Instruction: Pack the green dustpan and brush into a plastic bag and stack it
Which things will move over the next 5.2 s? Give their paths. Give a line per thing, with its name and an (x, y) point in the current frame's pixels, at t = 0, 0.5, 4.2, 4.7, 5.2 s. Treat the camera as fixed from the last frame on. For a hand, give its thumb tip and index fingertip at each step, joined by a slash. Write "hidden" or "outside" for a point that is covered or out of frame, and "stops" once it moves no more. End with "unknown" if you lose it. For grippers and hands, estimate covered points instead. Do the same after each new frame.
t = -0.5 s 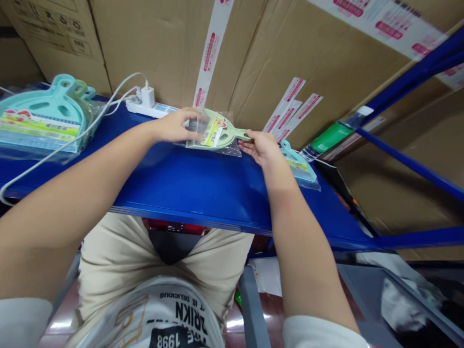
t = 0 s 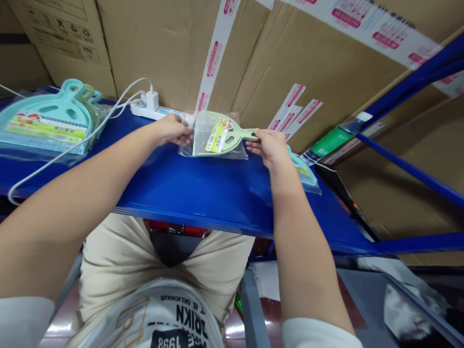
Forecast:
green dustpan and brush set in plastic bag: (219, 135) (220, 138) outside outside outside
light blue dustpan set in plastic bag: (49, 121) (49, 121) (63, 134) (89, 147) (94, 152)
left hand: (192, 135)/(193, 127) (202, 136)/(205, 129) outside/(11, 119) (55, 113)/(54, 117) unknown
right hand: (252, 133)/(251, 132) (251, 140)/(252, 137) (34, 48)/(30, 47) (44, 55)/(37, 53) (25, 81)/(16, 81)

